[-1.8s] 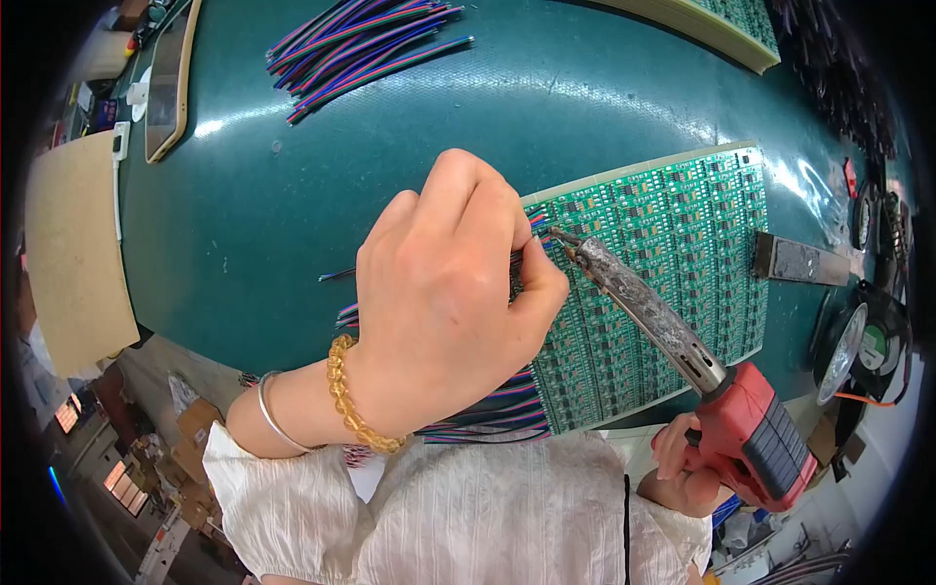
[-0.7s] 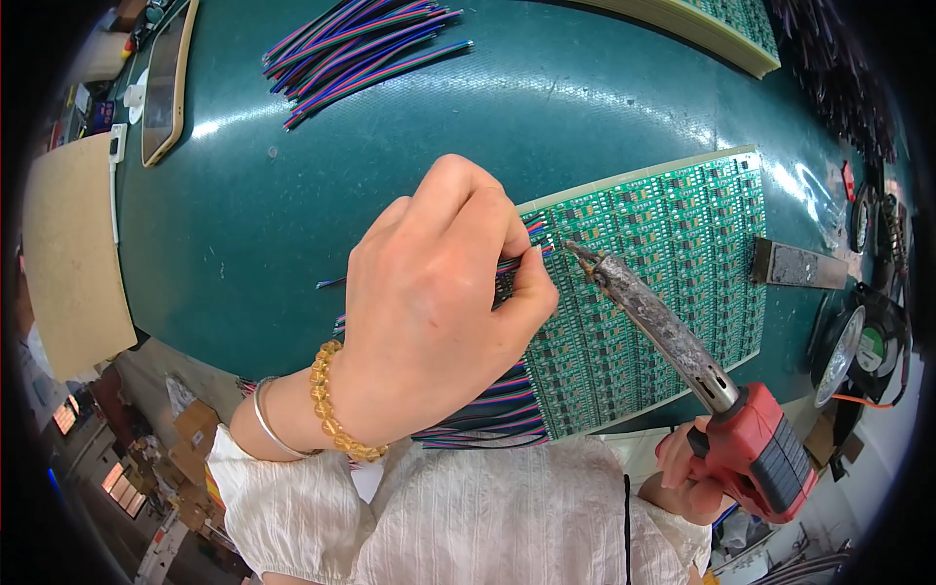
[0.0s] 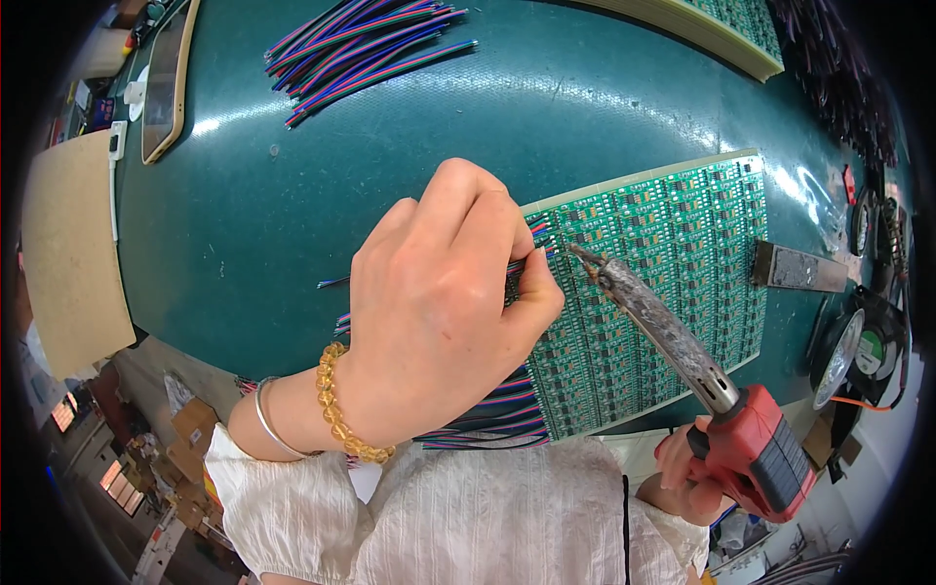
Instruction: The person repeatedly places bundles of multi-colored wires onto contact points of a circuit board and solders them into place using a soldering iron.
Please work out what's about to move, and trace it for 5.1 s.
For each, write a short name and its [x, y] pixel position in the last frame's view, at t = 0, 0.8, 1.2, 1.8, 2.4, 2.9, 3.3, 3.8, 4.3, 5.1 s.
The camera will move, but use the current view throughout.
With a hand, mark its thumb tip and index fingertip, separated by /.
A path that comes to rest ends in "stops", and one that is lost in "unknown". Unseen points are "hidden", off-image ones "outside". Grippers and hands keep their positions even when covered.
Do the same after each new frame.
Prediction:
red soldering gun: [711, 388] [710, 385] [705, 388] [721, 385] [731, 375] [717, 370] [711, 366] [728, 374] [751, 377] [752, 391]
multicolored ribbon wire: [515, 268] [513, 269] [519, 268] [515, 269] [523, 265] [512, 265] [510, 264] [508, 264] [442, 266] hidden
multicolored ribbon wire: [385, 73] [385, 73] [385, 73] [385, 73] [385, 73] [385, 73] [385, 73] [385, 73] [427, 62] [525, 272]
left hand: [503, 254]/[500, 252] [500, 255]/[501, 255] [507, 254]/[505, 252] [501, 258]/[500, 253] [507, 263]/[509, 256] [507, 251]/[510, 247] [508, 245]/[511, 250] [509, 241]/[508, 248] [442, 74]/[418, 62] [506, 263]/[512, 266]
right hand: [713, 508]/[712, 400] [701, 527]/[698, 423] [702, 519]/[700, 416] [711, 528]/[711, 411] [729, 504]/[723, 395] [704, 529]/[698, 410] [703, 504]/[693, 402] [729, 498]/[718, 384] [738, 492]/[733, 403] [734, 506]/[717, 408]

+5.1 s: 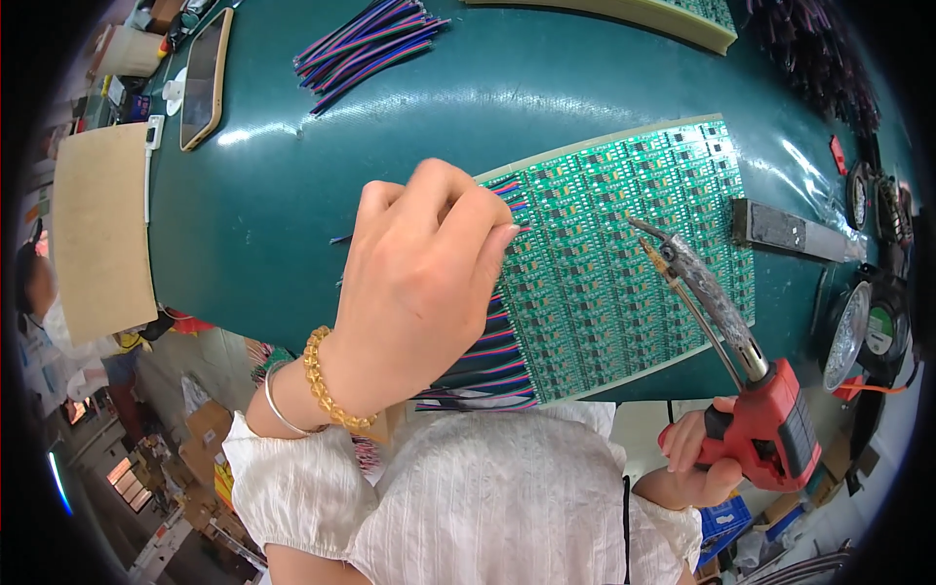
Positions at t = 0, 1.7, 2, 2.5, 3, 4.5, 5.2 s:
red soldering gun: [749, 363] [706, 377] [695, 370] [698, 375] [725, 360] [739, 364] [732, 367]
multicolored ribbon wire: [506, 234] [500, 243] [500, 244] [504, 243] [503, 242] [438, 252] hidden
multicolored ribbon wire: hidden hidden hidden hidden hidden [444, 111] [483, 257]
left hand: [488, 225]/[491, 225] [498, 228]/[488, 232] [496, 229]/[486, 234] [500, 231]/[492, 231] [523, 240]/[501, 229] [435, 131]/[434, 125] [506, 243]/[498, 245]
right hand: [734, 485]/[715, 387] [701, 505]/[694, 403] [671, 508]/[664, 406] [700, 494]/[689, 398] [711, 490]/[708, 385] [725, 489]/[712, 384] [721, 489]/[685, 392]

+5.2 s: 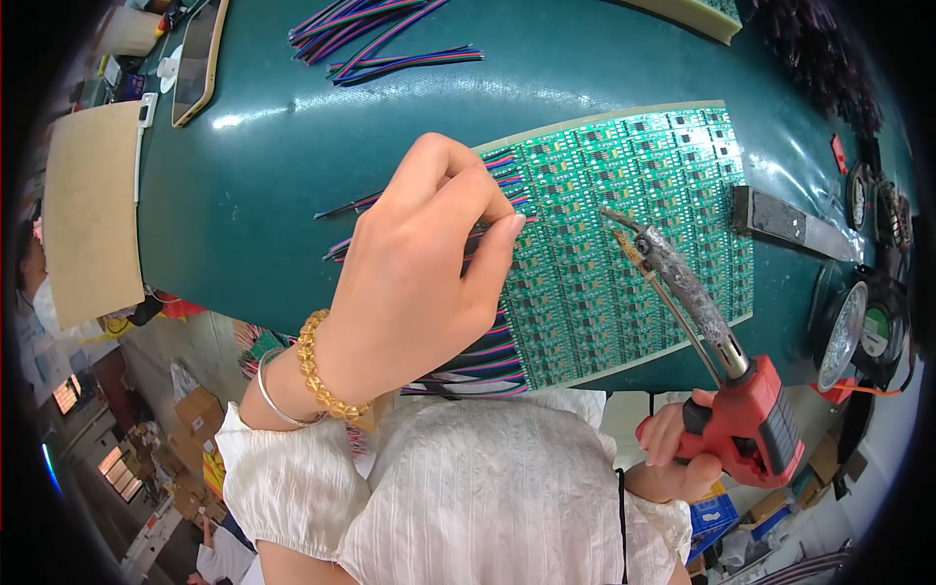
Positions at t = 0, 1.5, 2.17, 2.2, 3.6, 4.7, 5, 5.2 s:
red soldering gun: [728, 358] [696, 380] [688, 383] [692, 385] [684, 372] [689, 366] [692, 363] [705, 366]
multicolored ribbon wire: [477, 233] [508, 236] [506, 238] [507, 238] [499, 238] [492, 239] [486, 237] [483, 237]
right hand: [717, 483]/[680, 383] [688, 500]/[684, 399] [676, 496]/[666, 404] [676, 498]/[667, 404] [662, 485]/[648, 419] [654, 461]/[646, 456] [666, 469]/[654, 429] [684, 488]/[682, 380]

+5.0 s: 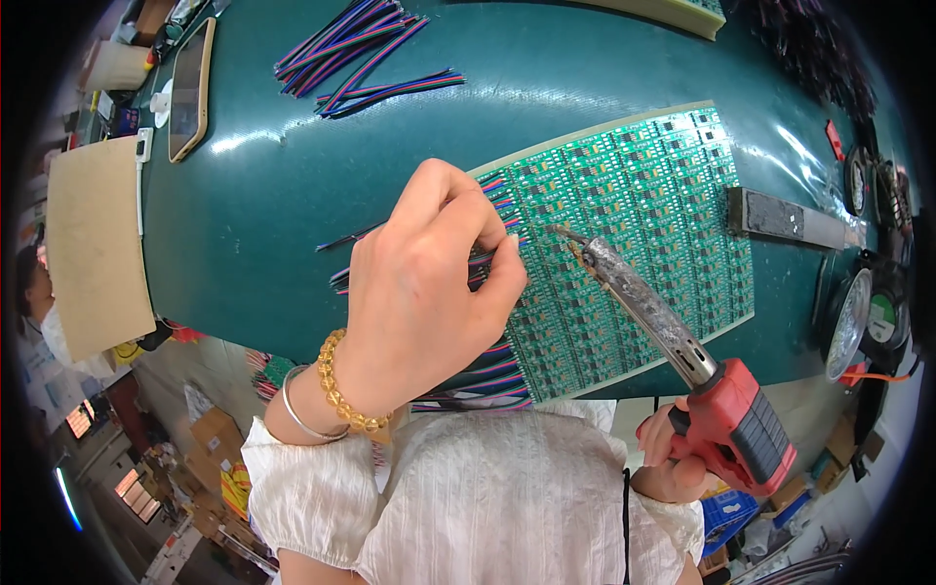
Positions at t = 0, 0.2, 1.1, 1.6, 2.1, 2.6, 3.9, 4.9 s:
red soldering gun: [696, 366] [708, 368] [724, 367] [732, 366] [737, 373] [711, 387] [692, 390] [684, 391]
multicolored ribbon wire: [480, 259] [477, 259] [431, 265] stops
multicolored ribbon wire: [392, 88] [392, 88] [434, 66] [404, 178] [479, 257] [509, 255] stops
multicolored ribbon wire: [395, 94] [395, 94] [430, 71] [404, 185] [471, 272] [501, 273] stops
left hand: [495, 241]/[481, 246] [496, 242]/[477, 245] [420, 84]/[420, 68] [442, 171]/[429, 156] [499, 259]/[487, 252] [504, 262]/[492, 257] stops
right hand: [673, 473]/[662, 432] [691, 491]/[687, 382] unknown

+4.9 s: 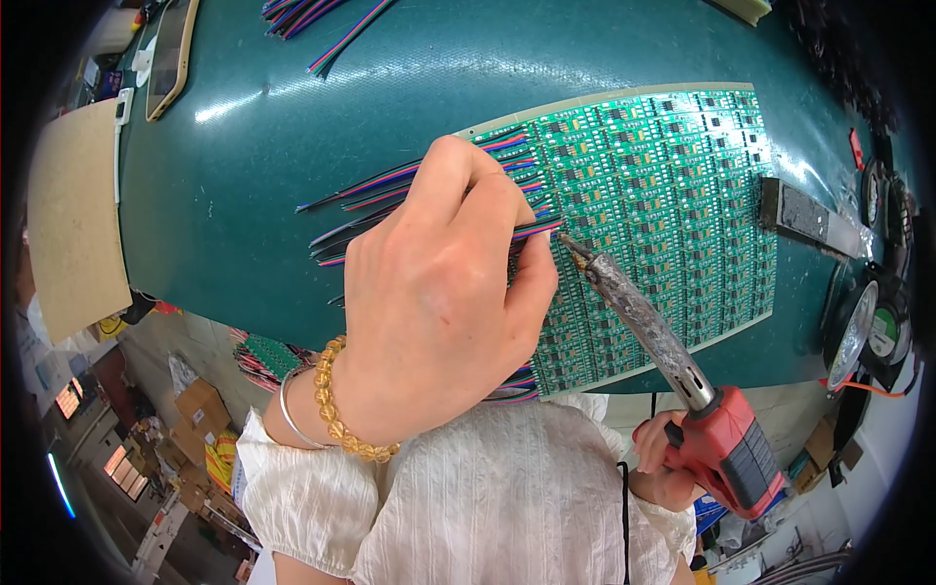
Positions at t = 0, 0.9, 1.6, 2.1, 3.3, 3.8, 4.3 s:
red soldering gun: [692, 386] [840, 459] [759, 403] [710, 405] [689, 409] [689, 408] [721, 392]
multicolored ribbon wire: [526, 230] [500, 224] hidden hidden hidden hidden hidden
multicolored ribbon wire: [515, 250] [490, 246] [493, 278] [517, 266] [525, 269] [523, 268] [505, 269]
left hand: [519, 233]/[505, 231] [512, 223]/[491, 212] [525, 258]/[515, 262] [524, 251]/[518, 254] [520, 253]/[520, 252] [522, 252]/[519, 253] [526, 249]/[512, 248]
right hand: [658, 504]/[655, 407] [779, 515]/[810, 441] [719, 488]/[727, 397] [651, 480]/[650, 464] [648, 511]/[641, 470] [642, 510]/[642, 463] [680, 505]/[685, 400]

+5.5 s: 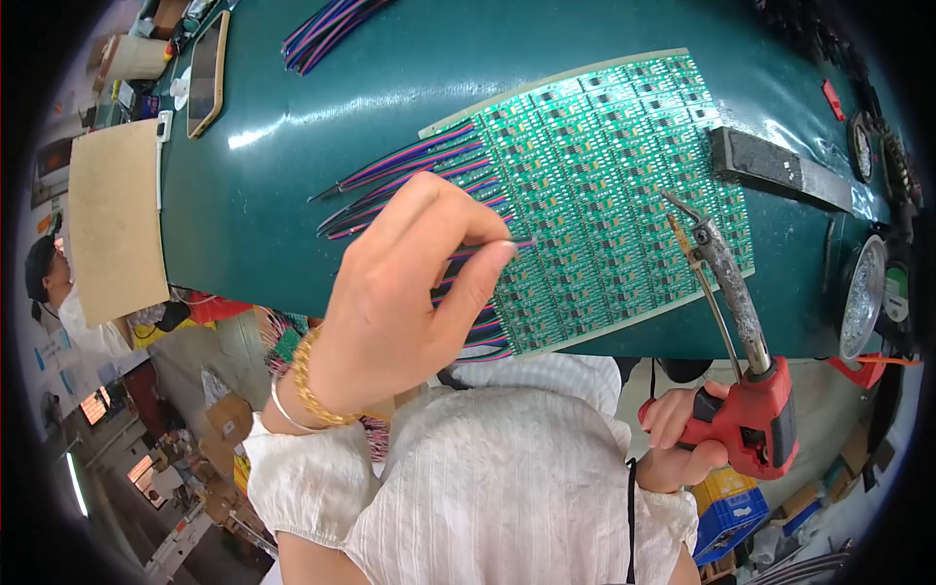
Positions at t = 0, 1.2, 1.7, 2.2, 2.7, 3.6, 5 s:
red soldering gun: [755, 357] [683, 385] [691, 395] [702, 405] [697, 387] [727, 348] [723, 392]
multicolored ribbon wire: [462, 254] [508, 255] [508, 259] [509, 259] [510, 263] [446, 260] hidden
multicolored ribbon wire: hidden hidden hidden hidden hidden [364, 10] [503, 271]
left hand: [485, 242]/[489, 230] [501, 245]/[495, 245] [501, 244]/[493, 243] [501, 243]/[492, 243] [497, 246]/[489, 242] [357, 7]/[349, 4] [504, 257]/[500, 264]
right hand: [722, 472]/[709, 368] [640, 497]/[637, 448] [644, 509]/[645, 462] [639, 495]/[650, 465] [628, 490]/[642, 447] [700, 465]/[710, 366] [686, 476]/[679, 407]

